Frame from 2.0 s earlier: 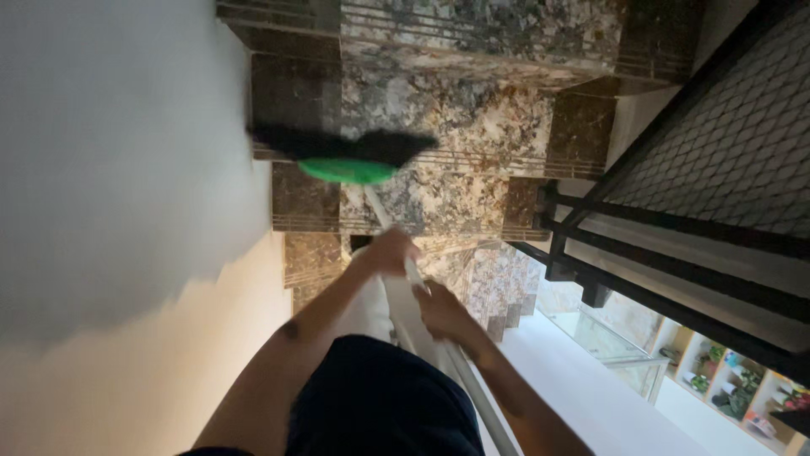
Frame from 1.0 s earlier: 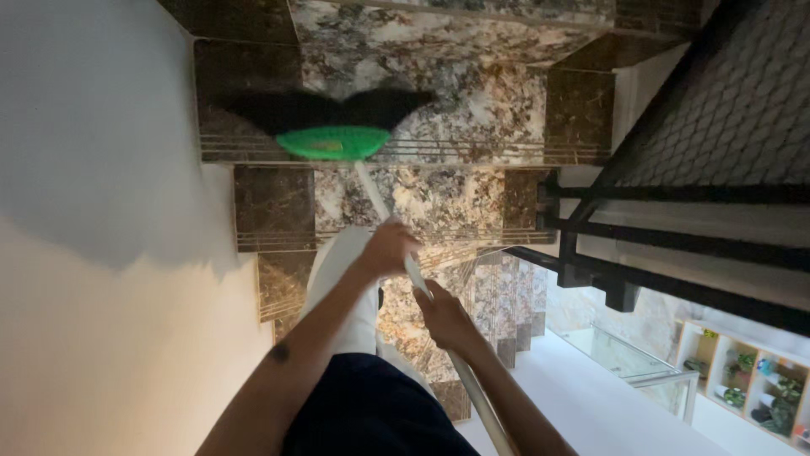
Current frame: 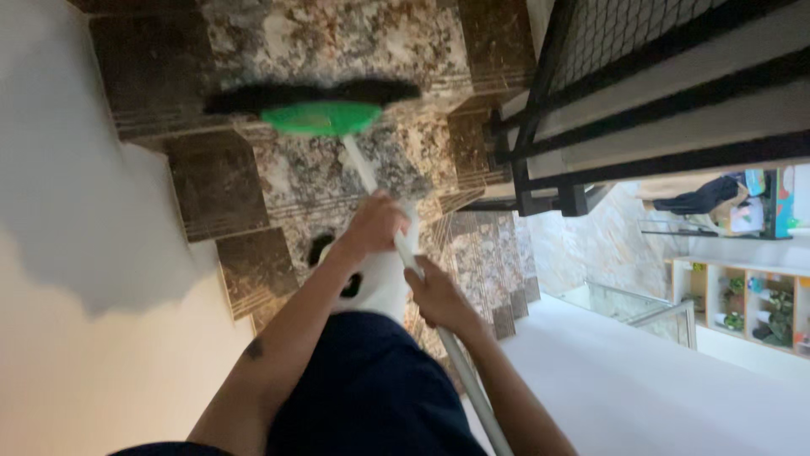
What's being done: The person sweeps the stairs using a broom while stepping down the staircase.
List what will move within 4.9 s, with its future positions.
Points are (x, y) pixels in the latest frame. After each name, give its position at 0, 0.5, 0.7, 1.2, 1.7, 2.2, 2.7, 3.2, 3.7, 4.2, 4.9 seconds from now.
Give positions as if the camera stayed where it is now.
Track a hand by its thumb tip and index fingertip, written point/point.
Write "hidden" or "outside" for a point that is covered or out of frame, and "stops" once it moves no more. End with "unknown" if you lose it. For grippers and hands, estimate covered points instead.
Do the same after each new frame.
green broom with white handle: (363, 170) (390, 138) (382, 184) (465, 131) (465, 210) (461, 144) (487, 150) (466, 198) (489, 143) (511, 137) (454, 230)
left hand: (398, 243)/(400, 236) (414, 203)/(419, 196) (416, 239)/(416, 234) (473, 205)/(476, 200) (490, 289)/(496, 275) (470, 202)/(474, 198) (508, 216)/(502, 215) (485, 258)/(494, 258) (502, 203)/(504, 203) (527, 201)/(524, 200) (487, 303)/(483, 296)
right hand: (407, 275)/(404, 269) (424, 228)/(419, 229) (416, 265)/(421, 261) (492, 231)/(491, 217) (504, 314)/(508, 301) (485, 227)/(487, 221) (514, 247)/(514, 239) (505, 290)/(499, 290) (513, 229)/(505, 234) (536, 233)/(530, 228) (492, 324)/(487, 320)

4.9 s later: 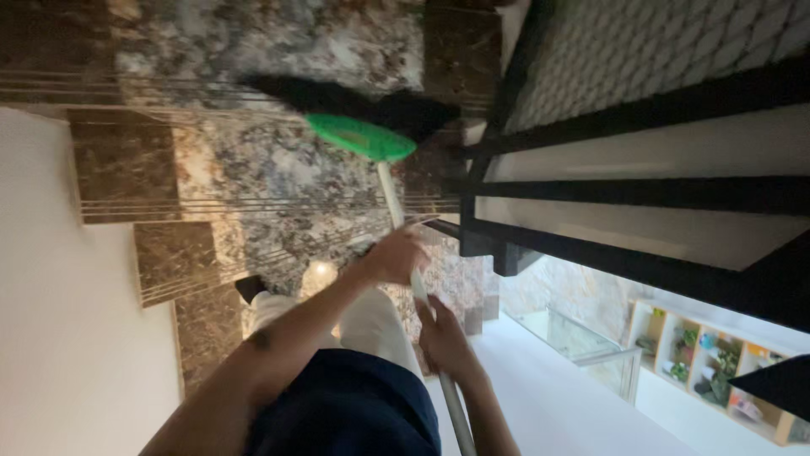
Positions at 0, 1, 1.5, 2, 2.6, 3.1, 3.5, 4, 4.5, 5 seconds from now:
green broom with white handle: (392, 200) (224, 171) (184, 203) (150, 266) (132, 206) (228, 263) (354, 251) (362, 294) (396, 267) (400, 268)
left hand: (421, 282)/(417, 274) (295, 264)/(288, 259) (253, 277)/(245, 277) (231, 293)/(222, 296) (221, 239)/(213, 224) (288, 305)/(289, 293) (372, 321)/(377, 314) (364, 346)/(390, 331) (379, 318)/(407, 296) (370, 311)/(398, 290)
right hand: (418, 302)/(417, 299) (273, 282)/(280, 292) (225, 303)/(244, 300) (212, 327)/(227, 303) (192, 249)/(201, 249) (274, 320)/(279, 324) (381, 336)/(375, 338) (382, 382)/(368, 382) (401, 322)/(385, 320) (404, 341)/(387, 333)

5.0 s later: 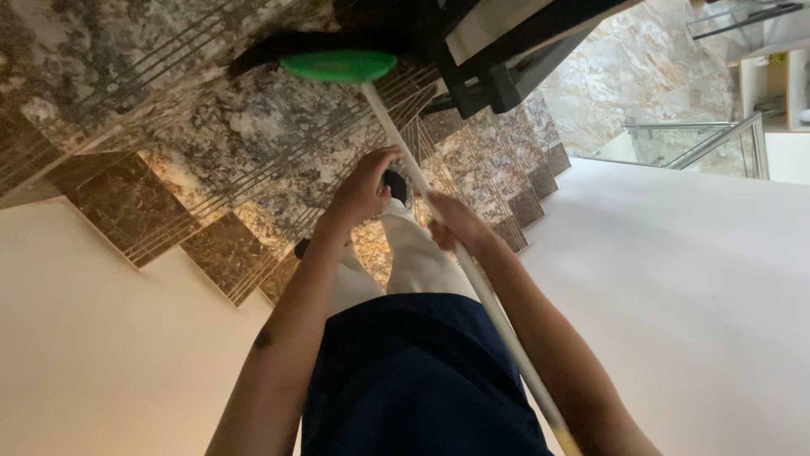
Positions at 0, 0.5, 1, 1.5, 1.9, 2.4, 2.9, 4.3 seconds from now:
green broom with white handle: (391, 130) (392, 126) (410, 122) (399, 160) (407, 163) (430, 157) (392, 149) (377, 224)
left hand: (388, 188)/(401, 153) (370, 185)/(380, 148) (370, 179)/(381, 145) (385, 195)/(398, 164) (377, 200)/(389, 167) (374, 221)/(381, 191) (375, 217)/(379, 192) (324, 268)/(319, 244)
right hand: (435, 196)/(419, 200) (412, 170)/(413, 179) (433, 157)/(414, 163) (440, 226)/(424, 232) (436, 204)/(415, 213) (450, 185)/(432, 194) (413, 184)/(418, 187) (426, 244)/(429, 264)

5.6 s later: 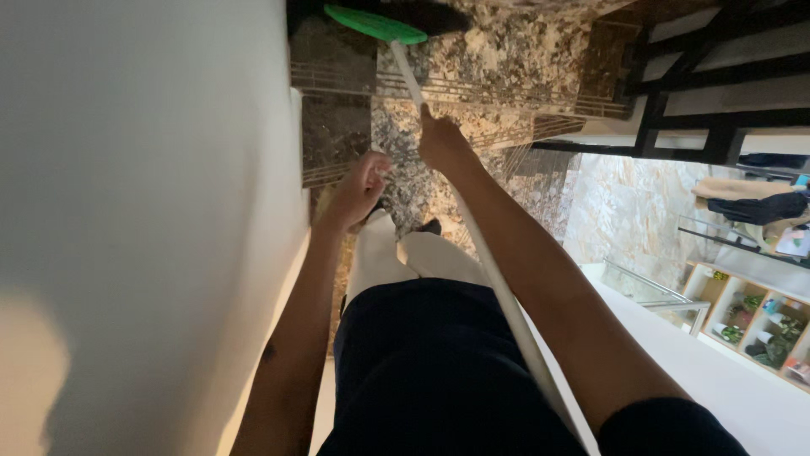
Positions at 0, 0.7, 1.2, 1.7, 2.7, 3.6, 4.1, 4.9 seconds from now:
green broom with white handle: (413, 86) (531, 91) (565, 130) (602, 128) (599, 177) (408, 181) (424, 153) (555, 211)
left hand: (384, 181)/(387, 164) (464, 187)/(472, 170) (566, 178)/(572, 161) (624, 179)/(610, 170) (602, 222)/(607, 204) (439, 187)/(427, 176) (459, 163)/(452, 162) (568, 247)/(567, 242)
right hand: (429, 135)/(426, 95) (537, 153)/(541, 117) (591, 211)/(586, 178) (616, 204)/(613, 174) (632, 248)/(630, 217) (472, 206)/(455, 194) (490, 198)/(473, 170) (599, 283)/(590, 253)

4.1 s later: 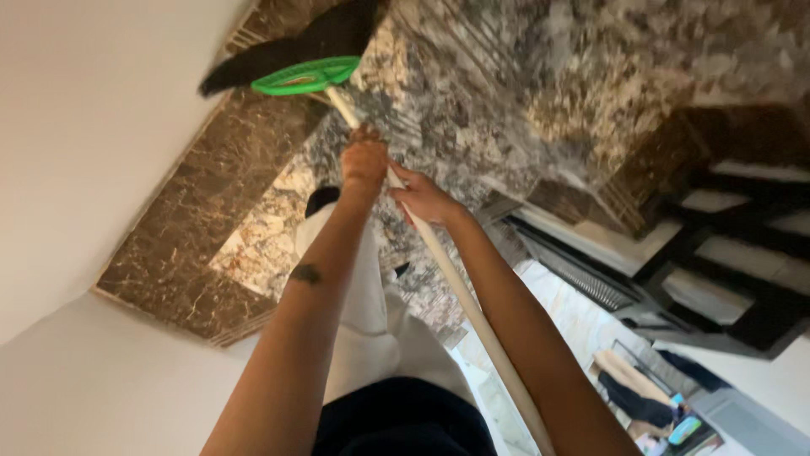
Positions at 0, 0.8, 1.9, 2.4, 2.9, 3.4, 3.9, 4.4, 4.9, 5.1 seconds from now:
green broom with white handle: (348, 114) (440, 250) (492, 274) (448, 266) (387, 259) (326, 148) outside (372, 135) (394, 113) (389, 96)
left hand: (379, 153)/(373, 149) (434, 295)/(435, 290) (442, 300)/(463, 281) (413, 340)/(432, 315) (321, 341)/(332, 316) (272, 236)/(269, 204) (252, 220)/(245, 176) (296, 191)/(290, 151) (313, 241)/(311, 205) (294, 261)/(285, 228)
right hand: (387, 196)/(387, 161) (442, 340)/(450, 307) (486, 310)/(491, 294) (447, 307)/(442, 299) (411, 319)/(407, 297) (345, 183)/(346, 158) (331, 30)/(333, 32) (396, 174)/(394, 151) (433, 169)/(429, 146) (411, 144)/(413, 122)

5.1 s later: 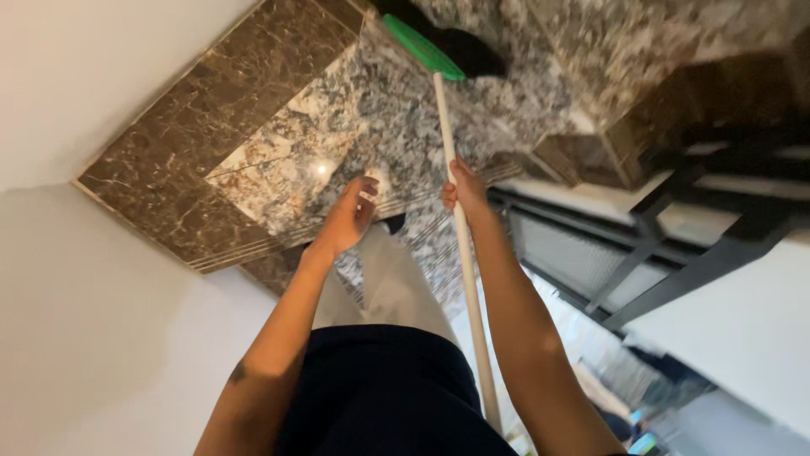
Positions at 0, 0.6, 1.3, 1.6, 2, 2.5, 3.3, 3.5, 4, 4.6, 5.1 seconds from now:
green broom with white handle: (447, 130) (319, 107) (279, 65) (305, 57) (350, 171) (304, 35) (357, 74) (357, 82) (345, 176) (365, 173) (390, 242)
left hand: (371, 207)/(376, 183) (341, 168)/(344, 147) (278, 132)/(273, 92) (285, 115)/(282, 78) (323, 116)/(331, 83) (266, 110)/(271, 79) (326, 130)/(332, 103) (320, 144)/(326, 116) (325, 216)/(329, 203) (309, 234)/(313, 214) (359, 266)/(366, 252)
right hand: (453, 163)/(454, 152) (356, 177)/(361, 146) (305, 107)/(303, 122) (332, 107)/(340, 108) (371, 203)/(375, 207) (319, 86)/(331, 89) (366, 108)/(380, 116) (366, 111)/(377, 104) (376, 238)/(383, 231) (393, 219)/(402, 213) (418, 293)/(429, 304)

